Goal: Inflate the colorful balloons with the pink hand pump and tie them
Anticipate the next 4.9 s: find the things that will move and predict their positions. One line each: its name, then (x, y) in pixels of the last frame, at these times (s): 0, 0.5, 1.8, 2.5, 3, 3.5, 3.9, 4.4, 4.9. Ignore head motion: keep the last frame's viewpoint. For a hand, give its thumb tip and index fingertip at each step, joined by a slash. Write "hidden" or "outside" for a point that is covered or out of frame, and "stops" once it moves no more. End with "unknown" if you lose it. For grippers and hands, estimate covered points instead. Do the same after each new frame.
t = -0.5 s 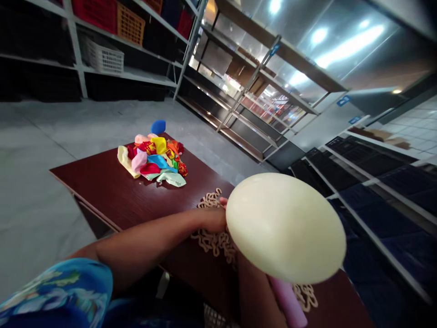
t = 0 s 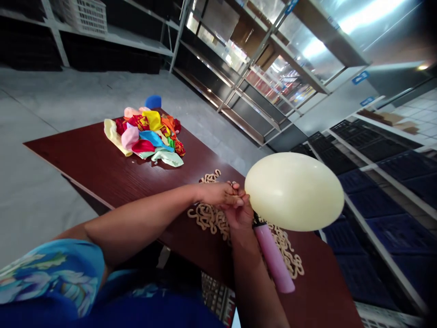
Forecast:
pale yellow balloon: (294, 191) (280, 159) (270, 168) (245, 163) (247, 146) (270, 169) (243, 151) (238, 158) (242, 160)
short beige cord: hidden hidden (234, 194) (240, 173) (232, 177) (232, 180) (225, 182) (231, 184) (234, 186)
left hand: (244, 203)/(233, 209) (231, 167)/(227, 173) (239, 185)/(237, 193) (232, 177)/(226, 184) (232, 170)/(226, 175) (235, 179)/(228, 182) (226, 171)/(222, 178) (232, 182)/(230, 188) (235, 183)/(232, 191)
right hand: (247, 195)/(239, 197) (237, 191)/(237, 183) (232, 195)/(231, 193) (260, 163)/(255, 162) (239, 184)/(232, 188) (230, 185)/(224, 182) (230, 189)/(225, 186) (233, 186)/(234, 185) (237, 184)/(237, 186)

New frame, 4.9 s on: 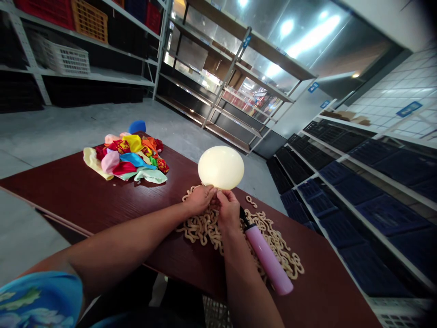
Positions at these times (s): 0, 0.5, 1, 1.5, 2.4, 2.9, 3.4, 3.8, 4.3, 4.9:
pale yellow balloon: (221, 168) (226, 163) (222, 164) (213, 171) (199, 158) hidden hidden hidden hidden hidden
pink hand pump: (266, 257) (266, 257) (266, 257) (266, 257) (266, 257) (266, 257) (266, 257) (266, 257) (266, 257) (253, 237)
red balloon with gold print: hidden hidden hidden hidden hidden (171, 157) (217, 187) (221, 190) (210, 183) (195, 176)
short beige cord: (217, 192) (216, 193) (219, 195) (222, 203) hidden hidden hidden hidden hidden hidden
left hand: (217, 189)/(216, 198) (215, 189)/(213, 195) (218, 191)/(214, 199) (223, 206)/(213, 211) (188, 170)/(187, 165) (173, 158)/(170, 160) (215, 180)/(218, 183) (211, 176)/(223, 194) (219, 185)/(220, 189) (196, 166)/(202, 165)
right hand: (218, 190)/(220, 192) (221, 191)/(220, 189) (225, 190)/(224, 192) (231, 190)/(229, 193) (217, 194)/(218, 186) (218, 194)/(218, 186) (232, 186)/(220, 187) (229, 189)/(221, 187) (231, 188)/(225, 188) (250, 249)/(257, 233)

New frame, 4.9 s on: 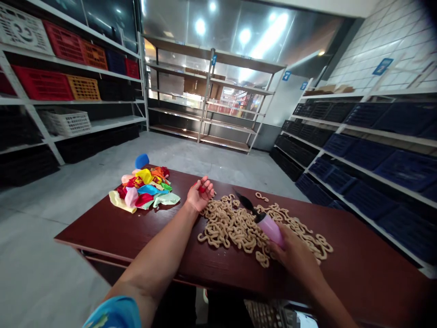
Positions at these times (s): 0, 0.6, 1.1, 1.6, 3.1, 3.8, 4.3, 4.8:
pink hand pump: (270, 229) (248, 225) (246, 223) (239, 217) (242, 201) (240, 200) (240, 202) (243, 199)
red balloon with gold print: (202, 189) (198, 185) (198, 187) (199, 189) (167, 130) (191, 139) (190, 136) (174, 115)
left hand: (201, 180)/(206, 178) (202, 180)/(207, 178) (211, 183)/(211, 179) (215, 186)/(213, 180) (188, 138)/(186, 144) (210, 146)/(210, 157) (212, 144)/(212, 157) (200, 128)/(198, 140)
right hand: (270, 240)/(272, 224) (250, 235)/(251, 217) (249, 232)/(249, 215) (243, 227)/(245, 211) (239, 210)/(243, 201) stops

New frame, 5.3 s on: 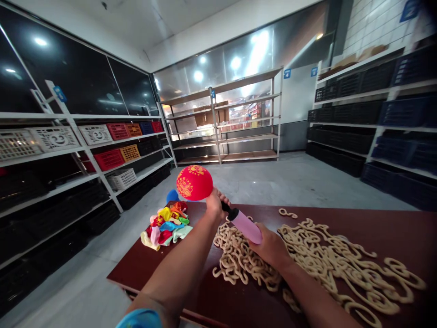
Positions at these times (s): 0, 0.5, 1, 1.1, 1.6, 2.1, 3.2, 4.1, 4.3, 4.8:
red balloon with gold print: (194, 183) (161, 163) (185, 182) (175, 175) (183, 184) (163, 162) (163, 175) (167, 178) (186, 185) (153, 170)
left hand: (215, 185)/(216, 196) (188, 166)/(186, 174) (210, 185)/(209, 194) (201, 179)/(199, 187) (208, 187)/(208, 196) (191, 166)/(190, 174) (192, 175)/(191, 183) (195, 181)/(195, 188) (213, 190)/(212, 198) (185, 174)/(184, 181)

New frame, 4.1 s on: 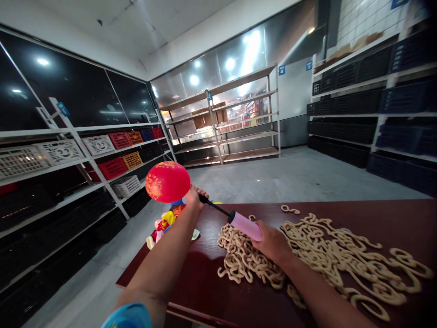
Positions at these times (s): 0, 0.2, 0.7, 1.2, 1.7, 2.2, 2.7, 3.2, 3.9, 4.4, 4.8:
red balloon with gold print: (167, 182) (186, 188) (153, 175) (184, 189) (157, 176) (176, 184) (174, 182) (152, 172) (168, 182) (173, 184) (170, 187)
left hand: (196, 184)/(195, 190) (213, 191)/(213, 199) (185, 178)/(184, 185) (212, 192)/(213, 201) (187, 178)/(187, 185) (205, 188)/(204, 196) (205, 185)/(206, 194) (186, 174)/(187, 183) (201, 185)/(202, 194) (206, 187)/(207, 196) (204, 189)/(203, 198)

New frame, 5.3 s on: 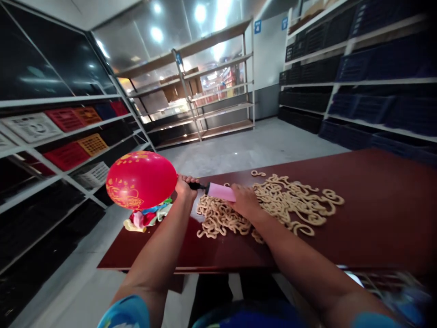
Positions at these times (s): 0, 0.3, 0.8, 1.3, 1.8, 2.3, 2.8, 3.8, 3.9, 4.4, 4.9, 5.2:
pink hand pump: (223, 192) (235, 199) (275, 206) stops
red balloon with gold print: (141, 180) (155, 182) (166, 163) (231, 161) (262, 159) (218, 154) (187, 167) (205, 166) (205, 164) (210, 168) (201, 166) (191, 165)
short beige cord: hidden hidden hidden hidden hidden hidden (208, 207) (207, 195) (209, 193) (204, 190) (182, 193) (199, 189)
left hand: (182, 173)/(184, 181) (192, 176)/(195, 184) (194, 182)/(194, 186) unknown
right hand: (229, 201)/(232, 190) (220, 203)/(218, 185) (247, 195)/(244, 189) (225, 200)/(225, 198) (233, 185)/(228, 187) (219, 199)/(219, 191) (205, 206)/(206, 206) (211, 193)/(206, 193) (212, 193)/(209, 192) (206, 187)/(211, 185) (188, 182)/(186, 184) (207, 187)/(209, 190)

